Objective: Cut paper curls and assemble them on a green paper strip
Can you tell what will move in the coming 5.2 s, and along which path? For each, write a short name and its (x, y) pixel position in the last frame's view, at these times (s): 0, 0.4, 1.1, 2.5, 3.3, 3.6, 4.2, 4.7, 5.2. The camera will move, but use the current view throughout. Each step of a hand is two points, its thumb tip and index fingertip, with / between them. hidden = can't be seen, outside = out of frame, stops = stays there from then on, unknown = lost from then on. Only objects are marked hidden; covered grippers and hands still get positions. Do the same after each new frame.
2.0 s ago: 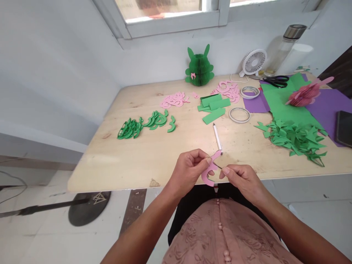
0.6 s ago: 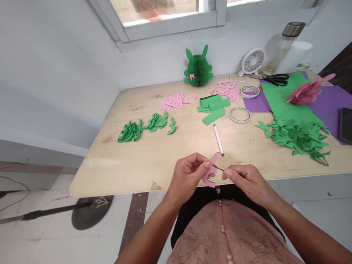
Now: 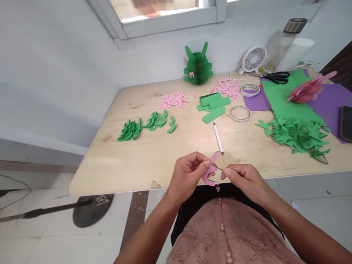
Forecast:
small thread snips with blue handles: (224, 171) (224, 171) (223, 172) (223, 171) (223, 171) (224, 171) (224, 171) (224, 171) (229, 163)
right hand: (223, 169)/(222, 184) (223, 171)/(223, 184) (222, 172)/(223, 184) (222, 172)/(230, 187) (222, 172)/(230, 186) (222, 171)/(225, 185) (222, 171)/(223, 185) (221, 173)/(223, 185) (227, 163)/(219, 170)

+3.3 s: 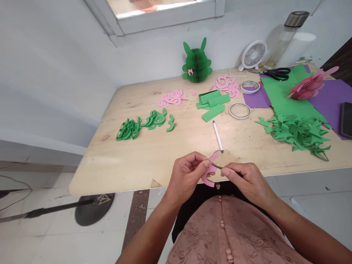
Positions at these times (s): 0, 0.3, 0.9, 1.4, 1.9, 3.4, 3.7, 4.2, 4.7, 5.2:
small thread snips with blue handles: (223, 169) (223, 169) (224, 170) (224, 169) (228, 162) (227, 161) (227, 161) (226, 162) (230, 155) (231, 155)
right hand: (222, 170)/(230, 184) (222, 169)/(225, 183) (222, 170)/(223, 183) (221, 171)/(223, 183) (227, 162)/(219, 169) (215, 166)/(218, 172) (215, 166)/(217, 173) (213, 166)/(217, 174) (217, 157)/(217, 159) (217, 157)/(220, 162)

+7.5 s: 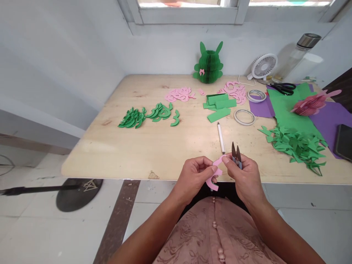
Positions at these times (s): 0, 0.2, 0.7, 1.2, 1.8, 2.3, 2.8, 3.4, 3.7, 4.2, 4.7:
pink curl template with green paper backing: (216, 171) (216, 171) (216, 171) (216, 170) (215, 169) (216, 170) (215, 169) (215, 176) (214, 178) (214, 166) (210, 155)
small thread snips with blue handles: (237, 156) (237, 155) (237, 156) (236, 155) (237, 156) (236, 156) (236, 157) (234, 161) (231, 165) (237, 158) (233, 152)
left hand: (222, 167)/(218, 172) (221, 167)/(217, 172) (222, 167)/(217, 173) (221, 167)/(218, 173) (223, 169)/(217, 173) (225, 171)/(218, 175) (224, 170)/(217, 175) (220, 182)/(217, 185) (217, 181)/(216, 185) (215, 177)/(214, 166) (214, 160)/(210, 160)
right hand: (223, 157)/(225, 161) (223, 157)/(225, 160) (223, 157)/(224, 159) (223, 157)/(225, 160) (223, 157)/(224, 162) (223, 157)/(224, 162) (223, 158)/(224, 162) (222, 167)/(223, 171) (217, 173)/(221, 176) (221, 162)/(224, 165) (218, 153)/(221, 158)

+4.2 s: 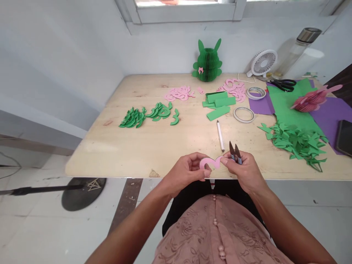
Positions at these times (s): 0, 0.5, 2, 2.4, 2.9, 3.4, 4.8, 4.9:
pink curl template with green paper backing: (213, 164) (208, 152) (201, 150) (204, 153) (207, 155) (209, 154) stops
small thread snips with blue handles: (235, 155) (232, 150) (223, 161) stops
left hand: (214, 174)/(213, 164) (213, 157)/(208, 158) (206, 150)/(198, 156) (210, 154)/(202, 160) (214, 157)/(208, 161) stops
right hand: (220, 159)/(223, 162) (216, 150)/(220, 155) (223, 161)/(214, 166) (223, 162)/(219, 175) (222, 162)/(217, 172) (224, 160)/(230, 177) stops

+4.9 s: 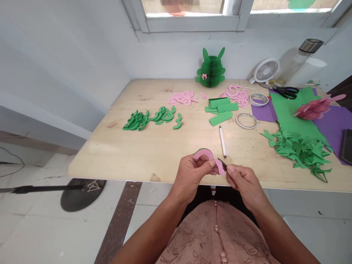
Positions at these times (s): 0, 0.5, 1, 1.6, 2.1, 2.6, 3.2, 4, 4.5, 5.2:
small thread snips with blue handles: (225, 168) (226, 168) (227, 169) (226, 169) (228, 166) (225, 168) (225, 170) (225, 169) (225, 169) (233, 170)
right hand: (228, 166)/(235, 185) (228, 166)/(236, 185) (228, 166)/(235, 185) (227, 167)/(221, 180) (229, 166)/(220, 176) (228, 167)/(232, 186) (227, 168)/(231, 189) (225, 167)/(221, 183) (226, 167)/(220, 181) (234, 165)/(224, 172)

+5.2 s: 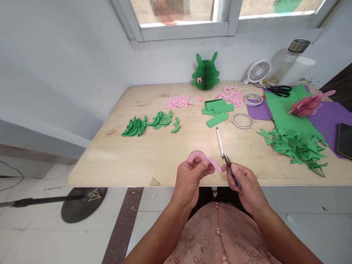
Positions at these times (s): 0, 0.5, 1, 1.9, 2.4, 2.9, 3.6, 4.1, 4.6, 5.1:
pink curl template with green paper backing: (206, 159) (209, 162) (210, 161) (209, 161) (209, 161) (220, 178) (219, 176) stops
left hand: (212, 161)/(204, 168) (215, 164)/(208, 170) (216, 163)/(209, 167) (212, 163)/(209, 164) (211, 163)/(209, 166) (221, 181)/(220, 183) (214, 171)/(214, 169) (217, 168)/(216, 168) (217, 165)/(215, 168) (215, 165)/(214, 168)
right hand: (231, 164)/(222, 172) (220, 170)/(220, 175) (221, 170)/(222, 175) (221, 169)/(223, 172) (221, 169)/(222, 171) (215, 169)/(216, 173) (219, 164)/(223, 169) stops

